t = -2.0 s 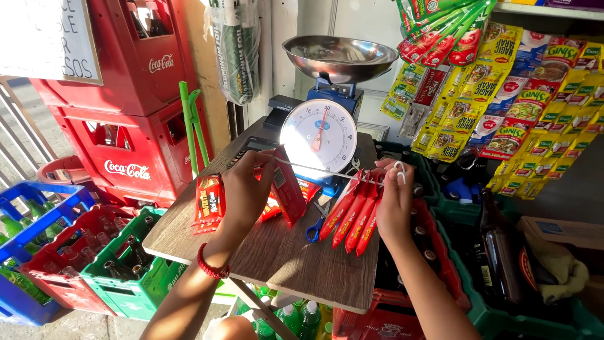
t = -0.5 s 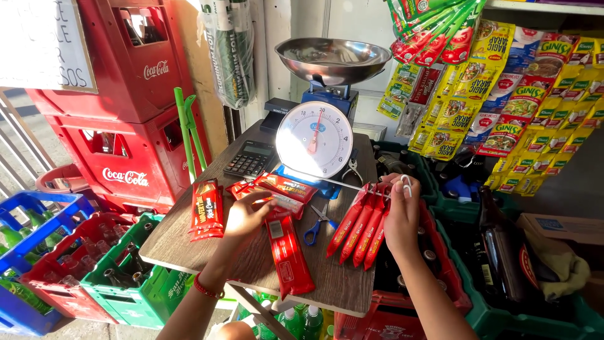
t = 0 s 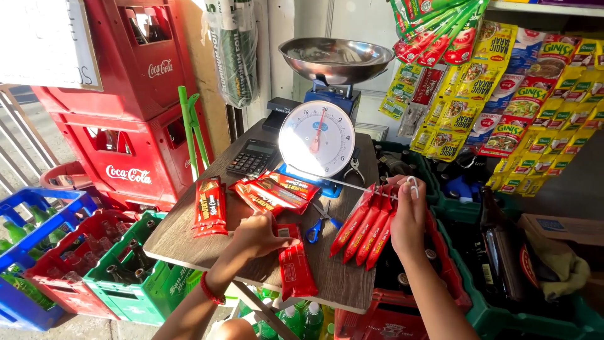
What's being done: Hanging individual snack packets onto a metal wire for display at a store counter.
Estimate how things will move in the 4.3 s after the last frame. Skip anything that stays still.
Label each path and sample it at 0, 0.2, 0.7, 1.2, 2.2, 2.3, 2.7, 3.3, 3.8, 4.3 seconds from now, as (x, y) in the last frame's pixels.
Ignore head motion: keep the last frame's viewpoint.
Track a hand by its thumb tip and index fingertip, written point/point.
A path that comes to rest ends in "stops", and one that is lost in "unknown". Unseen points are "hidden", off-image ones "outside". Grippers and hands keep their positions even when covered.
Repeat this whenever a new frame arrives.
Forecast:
metal wire hanger with red snack packets: (368, 222) (371, 222) (368, 225) (368, 225) (366, 224) (365, 224) (357, 230) (344, 227) stops
red wafer snack packet: (295, 263) (295, 266) (287, 275) (278, 213) (275, 188) (275, 188) (278, 183) (285, 208) (276, 196) (298, 211)
left hand: (292, 245)/(271, 233) (289, 245)/(274, 227) (280, 246)/(276, 233) (278, 192)/(277, 184) (282, 182)/(281, 165) (284, 182)/(281, 164) (284, 176)/(286, 161) (284, 191)/(263, 171) (284, 194)/(272, 187) (307, 202)/(301, 193)
right hand: (411, 185)/(401, 185) (414, 185)/(404, 185) (410, 184)/(398, 184) (407, 185)/(396, 185) (408, 190)/(398, 189) (409, 189)/(399, 189) (402, 196)/(393, 197) (387, 196)/(379, 196) (384, 191)/(375, 192) (377, 193)/(368, 193)

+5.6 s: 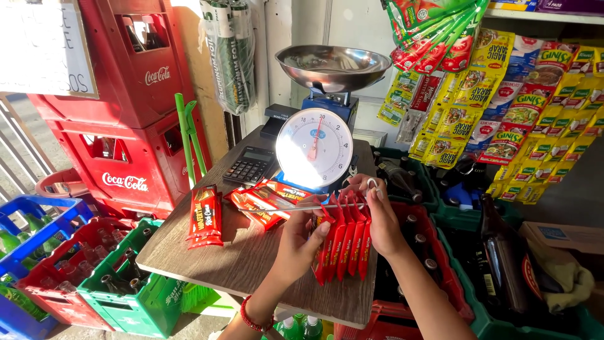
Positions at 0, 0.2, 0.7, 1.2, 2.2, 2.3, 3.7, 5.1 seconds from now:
metal wire hanger with red snack packets: (351, 234) (353, 233) (370, 221) (369, 227) (361, 234) (360, 235) (353, 243) (342, 238)
red wafer snack packet: (323, 242) (324, 234) (342, 218) (341, 226) (331, 232) (330, 233) (323, 236) (313, 233)
red wafer snack packet: (205, 213) (205, 213) (205, 213) (203, 209) (279, 211) (281, 213) (297, 210) (285, 223)
left hand: (329, 228)/(324, 216) (340, 257)/(318, 231) (197, 247)/(195, 235) (202, 221)/(203, 222) (260, 186)/(266, 177) (260, 187)/(266, 178) (265, 181)/(269, 174) (280, 201)/(272, 189)
right hand: (372, 191)/(359, 191) (375, 189)/(363, 191) (408, 179)/(397, 183) (410, 186)/(397, 185) (400, 194)/(388, 193) (400, 195)/(389, 195) (397, 212)/(382, 208) (378, 194)/(369, 191)

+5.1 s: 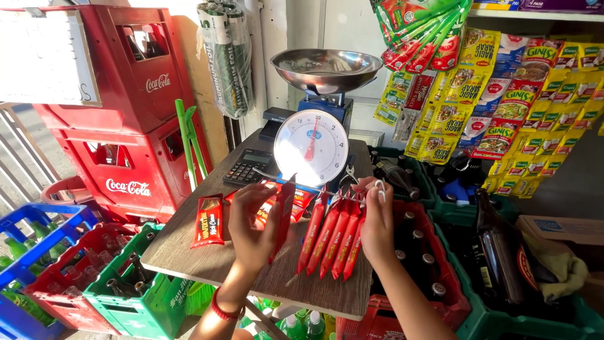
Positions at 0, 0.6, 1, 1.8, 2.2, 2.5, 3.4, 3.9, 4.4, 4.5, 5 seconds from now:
metal wire hanger with red snack packets: (342, 236) (349, 234) (353, 236) (349, 240) (350, 243) (362, 240) (371, 233) (359, 239) (361, 238) (361, 237) (343, 244)
red wafer snack packet: (312, 232) (319, 237) (323, 235) (321, 243) (323, 247) (333, 237) (345, 231) (333, 237) (334, 235) (334, 234) (318, 239)
red wafer snack packet: (281, 219) (307, 228) (310, 226) (307, 242) (311, 250) (320, 233) (332, 228) (321, 231) (323, 229) (323, 229) (306, 233)
red wafer snack packet: (209, 221) (209, 221) (209, 221) (209, 221) (209, 221) (209, 221) (211, 217) (268, 209) (283, 223) (283, 221) (291, 222)
left hand: (280, 201)/(271, 190) (321, 226)/(317, 203) (328, 237)/(317, 204) (323, 230)/(311, 201) (328, 232)/(321, 215) (341, 266)/(321, 202) (207, 233)/(205, 229) (258, 189)/(254, 190) (268, 189)/(263, 193) (270, 190)/(266, 194) (284, 204)/(285, 203)
right hand: (375, 192)/(367, 190) (377, 189)/(366, 189) (377, 190)/(366, 191) (377, 195)/(364, 195) (376, 198)/(361, 196) (389, 193)/(376, 194) (407, 191)/(397, 193) (395, 197)/(387, 197) (398, 201)/(389, 200) (398, 203)/(389, 201) (375, 217)/(372, 199)

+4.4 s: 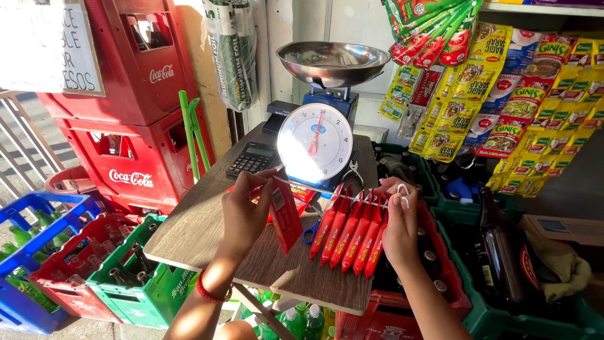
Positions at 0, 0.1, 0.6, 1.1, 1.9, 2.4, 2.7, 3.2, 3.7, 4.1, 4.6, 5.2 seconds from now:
metal wire hanger with red snack packets: (361, 232) (361, 232) (344, 238) (349, 238) (369, 228) (390, 214) (389, 216) (392, 225) (384, 231) (386, 232) (368, 244) (363, 237)
red wafer snack packet: (335, 229) (335, 228) (319, 232) (324, 236) (343, 226) (363, 208) (361, 215) (368, 219) (360, 226) (360, 228) (345, 236) (340, 235)
red wafer snack packet: (324, 223) (324, 223) (308, 226) (312, 234) (331, 224) (353, 207) (352, 215) (357, 217) (348, 224) (348, 226) (334, 233) (329, 233)
red wafer snack packet: (285, 215) (285, 214) (293, 215) (300, 216) (315, 220) (343, 204) (342, 213) (344, 214) (335, 220) (336, 222) (323, 226) (313, 231)
red wafer snack packet: (270, 194) (270, 194) (270, 194) (270, 194) (270, 194) (270, 194) (270, 195) (271, 180) (286, 190) (290, 182) (309, 200) hidden
left hand: (270, 182)/(265, 185) (272, 183)/(268, 186) (285, 197)/(287, 196) (309, 227)/(293, 204) (338, 255)/(317, 194) (264, 227)/(263, 201) (296, 227)/(302, 203) (281, 171)/(284, 158) (291, 184)/(292, 165) (293, 188)/(293, 170) (296, 188)/(296, 171) (304, 229)/(287, 198)
right hand: (400, 197)/(391, 196) (399, 199)/(390, 197) (376, 211)/(374, 193) (387, 194)/(376, 190) (403, 180)/(393, 183) (435, 178)/(424, 177) (442, 171)/(428, 172) (443, 182)/(428, 183) (434, 189)/(421, 188) (441, 194)/(425, 192) (421, 221)/(408, 214) (396, 197)/(383, 196)

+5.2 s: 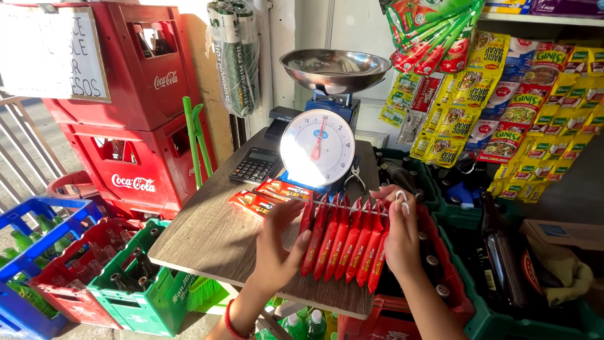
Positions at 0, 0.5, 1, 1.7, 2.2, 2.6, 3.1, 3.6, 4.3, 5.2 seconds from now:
metal wire hanger with red snack packets: (366, 242) (401, 223) (409, 235) (384, 243) (381, 242) (382, 244) (370, 246) (365, 243) (396, 237) (435, 242)
red wafer snack packet: (343, 240) (373, 220) (383, 231) (358, 239) (355, 238) (356, 240) (346, 239) (343, 241) (371, 234) (407, 233)
red wafer snack packet: (332, 238) (360, 218) (372, 228) (347, 236) (344, 235) (345, 238) (335, 237) (333, 239) (359, 233) (394, 230)
red wafer snack packet: (318, 236) (347, 217) (362, 226) (335, 234) (332, 233) (333, 235) (324, 235) (322, 238) (348, 232) (385, 227)
red wafer snack packet: (306, 225) (337, 215) (352, 222) (323, 230) (322, 230) (323, 233) (312, 230) (313, 237) (336, 230) (376, 222)
red wafer snack packet: (253, 204) (253, 204) (255, 201) (292, 216) (296, 216) (298, 213) (303, 222) (302, 232) (323, 228) (370, 217)
red wafer snack packet: (286, 192) (286, 192) (286, 192) (286, 192) (286, 192) (286, 192) (286, 192) (286, 192) (286, 192) (299, 178)
left hand: (308, 234)/(291, 204) (318, 268)/(309, 235) (274, 222)/(273, 223) (273, 192)/(273, 194) (278, 190)/(279, 195) (283, 192)/(283, 199) (295, 203)/(299, 205) (298, 224)/(300, 208) (334, 263)/(315, 231) (296, 172)/(295, 176)
right hand: (398, 203)/(385, 201) (457, 183)/(442, 186) (462, 199)/(448, 199) (423, 203)/(413, 202) (422, 206)/(412, 208) (422, 208)/(413, 209) (404, 216)/(396, 210) (394, 210)/(385, 205) (448, 198)/(433, 197) (489, 206)/(479, 208)

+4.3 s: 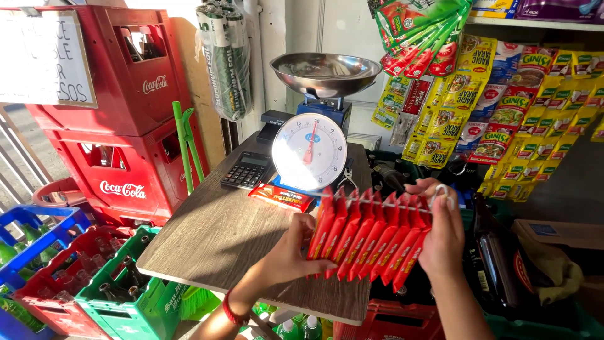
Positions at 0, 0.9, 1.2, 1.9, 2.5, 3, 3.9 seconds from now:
metal wire hanger with red snack packets: (393, 238) (430, 242) (405, 238) (399, 241) (381, 242) (385, 240) (406, 220)
red wafer snack packet: (368, 236) (403, 234) (379, 233) (374, 234) (360, 234) (362, 239) (381, 226)
red wafer snack packet: (356, 235) (391, 231) (368, 231) (362, 232) (349, 229) (348, 238) (367, 229)
red wafer snack packet: (344, 234) (381, 228) (357, 228) (350, 229) (340, 225) (337, 236) (353, 231)
red wafer snack packet: (333, 232) (371, 225) (346, 225) (339, 225) (330, 220) (324, 235) (340, 233)
red wafer snack packet: (321, 231) (363, 221) (337, 221) (330, 221) (321, 215) (313, 233) (332, 231)
red wafer snack packet: (280, 197) (294, 182) (312, 200) (316, 205) (314, 197) (302, 227) (328, 224)
left hand: (331, 266)/(312, 234) (292, 175)/(290, 179) (299, 168)/(299, 169) (306, 181)/(307, 185) (306, 187)/(311, 194) (300, 235)/(280, 210) (311, 213)/(319, 190)
right hand: (443, 199)/(428, 198) (483, 206)/(473, 208) (453, 199)/(444, 200) (452, 198)/(440, 201) (424, 223)/(420, 219) (424, 200)/(413, 201) (439, 176)/(424, 173)

